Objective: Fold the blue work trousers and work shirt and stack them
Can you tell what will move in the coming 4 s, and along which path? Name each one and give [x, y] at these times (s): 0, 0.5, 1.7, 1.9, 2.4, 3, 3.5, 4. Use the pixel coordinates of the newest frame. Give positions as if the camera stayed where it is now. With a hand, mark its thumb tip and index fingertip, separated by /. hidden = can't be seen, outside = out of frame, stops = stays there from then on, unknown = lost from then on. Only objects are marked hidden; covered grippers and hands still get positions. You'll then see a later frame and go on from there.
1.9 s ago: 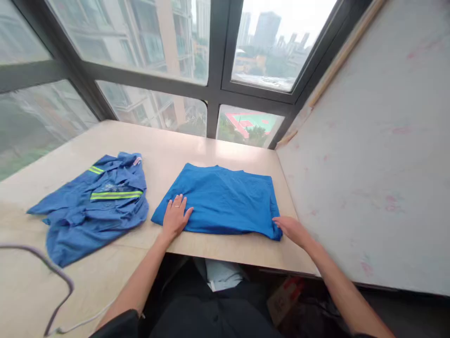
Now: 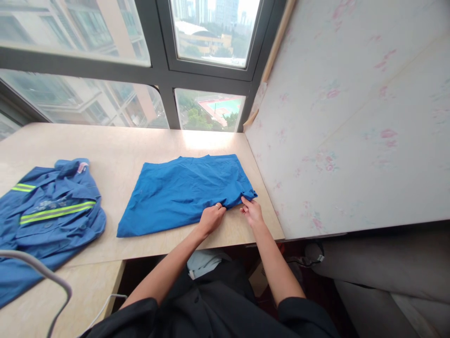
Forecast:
bright blue work garment with reflective stripes: [188, 192] [190, 196] [189, 195] [192, 194] [192, 200] [198, 199] [199, 199] [190, 201]
left hand: [221, 211]/[222, 214] [220, 220]/[220, 222] [247, 194]/[247, 196] [252, 196]/[255, 184] [218, 177]/[214, 167] [192, 175]/[191, 168] [131, 241]/[130, 239] [154, 213]/[154, 201]
right hand: [240, 198]/[246, 201] [244, 211]/[250, 217] [256, 216]/[254, 220] [259, 216]/[259, 212] [226, 200]/[231, 188] [233, 200]/[239, 190] [158, 200]/[158, 194] unknown

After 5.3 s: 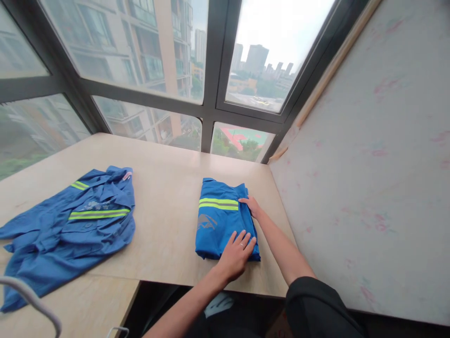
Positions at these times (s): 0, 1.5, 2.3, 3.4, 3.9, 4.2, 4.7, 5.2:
bright blue work garment with reflective stripes: [225, 220] [233, 224] [233, 224] [270, 232] stops
purplish-blue short-sleeved work shirt: [77, 227] [77, 227] [77, 227] [76, 228] [104, 214] [164, 236] [174, 241] [198, 219]
left hand: [245, 253]/[257, 239] [204, 239]/[205, 224] [216, 233]/[207, 216] [123, 224]/[99, 216] [143, 224]/[155, 214] [176, 273]/[185, 249] [171, 261]/[162, 240] [161, 216]/[157, 205]
right hand: [239, 200]/[238, 198] [230, 211]/[234, 201] [217, 207]/[219, 193] [254, 231]/[253, 218] [202, 229]/[201, 216] [207, 205]/[205, 203] [211, 224]/[211, 225] [241, 256]/[238, 253]

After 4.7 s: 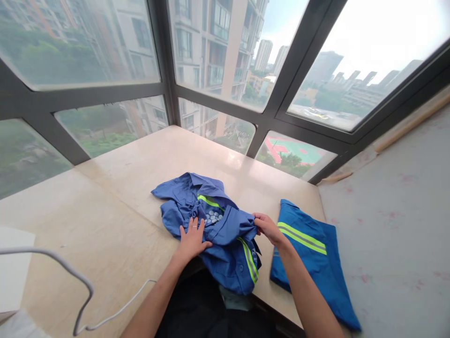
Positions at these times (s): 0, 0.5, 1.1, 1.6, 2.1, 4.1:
purplish-blue short-sleeved work shirt: [211, 225] [241, 214] [238, 214] [221, 207] [218, 204] [248, 233]
left hand: [208, 240]/[204, 220] [210, 200]/[209, 190] [196, 225]/[196, 225] [228, 243]/[216, 216] [189, 227]/[190, 223] [218, 199]/[211, 192]
right hand: [252, 222]/[251, 223] [280, 262]/[276, 259] [264, 225]/[258, 218] [237, 217]/[238, 205] unknown

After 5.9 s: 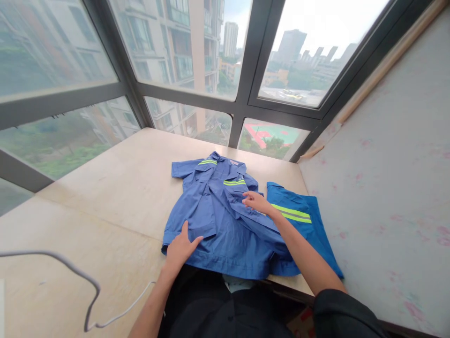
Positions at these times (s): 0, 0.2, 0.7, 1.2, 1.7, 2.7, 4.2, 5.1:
purplish-blue short-sleeved work shirt: [219, 214] [219, 214] [221, 215] [219, 217] [217, 216] [220, 200] stops
right hand: [243, 203]/[242, 197] [250, 215]/[253, 207] [252, 195]/[253, 188] [232, 223]/[229, 212] [227, 201]/[227, 190] [214, 255]/[221, 229] [232, 235]/[225, 230] [229, 234]/[226, 239]

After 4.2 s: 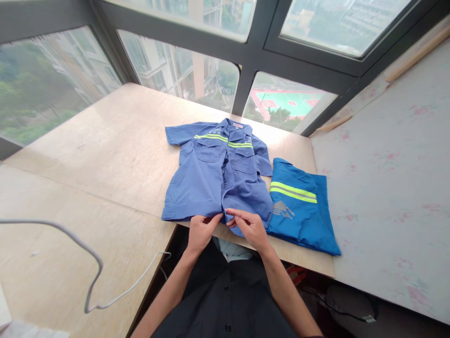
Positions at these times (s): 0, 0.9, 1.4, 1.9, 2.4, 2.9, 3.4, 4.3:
purplish-blue short-sleeved work shirt: [220, 173] [222, 174] [224, 174] [223, 174] [222, 174] [224, 174] [224, 177] [212, 182]
left hand: [223, 215]/[223, 221] [227, 220]/[224, 215] [228, 221]/[228, 218] [223, 217]/[225, 221] [224, 217]/[226, 217] [224, 215]/[226, 215] [202, 217]/[198, 211] [144, 206]/[120, 202]
right hand: [233, 216]/[225, 211] [230, 216]/[227, 220] [226, 218]/[227, 222] [228, 218]/[225, 222] [231, 217]/[229, 221] [233, 214]/[232, 219] [240, 213]/[239, 209] [267, 197]/[263, 190]

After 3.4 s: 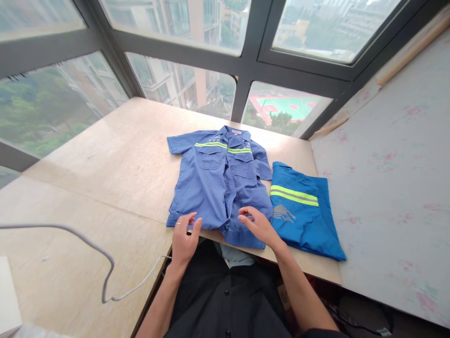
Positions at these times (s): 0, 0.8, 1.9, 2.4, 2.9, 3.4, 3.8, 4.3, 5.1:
purplish-blue short-sleeved work shirt: [223, 181] [212, 187] stops
left hand: [202, 221]/[199, 215] [148, 211]/[125, 207] [214, 211]/[217, 211] [212, 207]/[216, 209] [213, 207]/[216, 208] [214, 206]/[216, 208] [214, 206]/[217, 207] [216, 208]/[218, 206] [213, 212]/[220, 210]
right hand: [240, 217]/[239, 213] [267, 201]/[264, 194] [224, 212]/[218, 212] [220, 208]/[216, 208] [221, 206]/[217, 206] [229, 202]/[224, 200] [223, 208]/[215, 206] [221, 208]/[213, 206] [222, 208]/[217, 211]

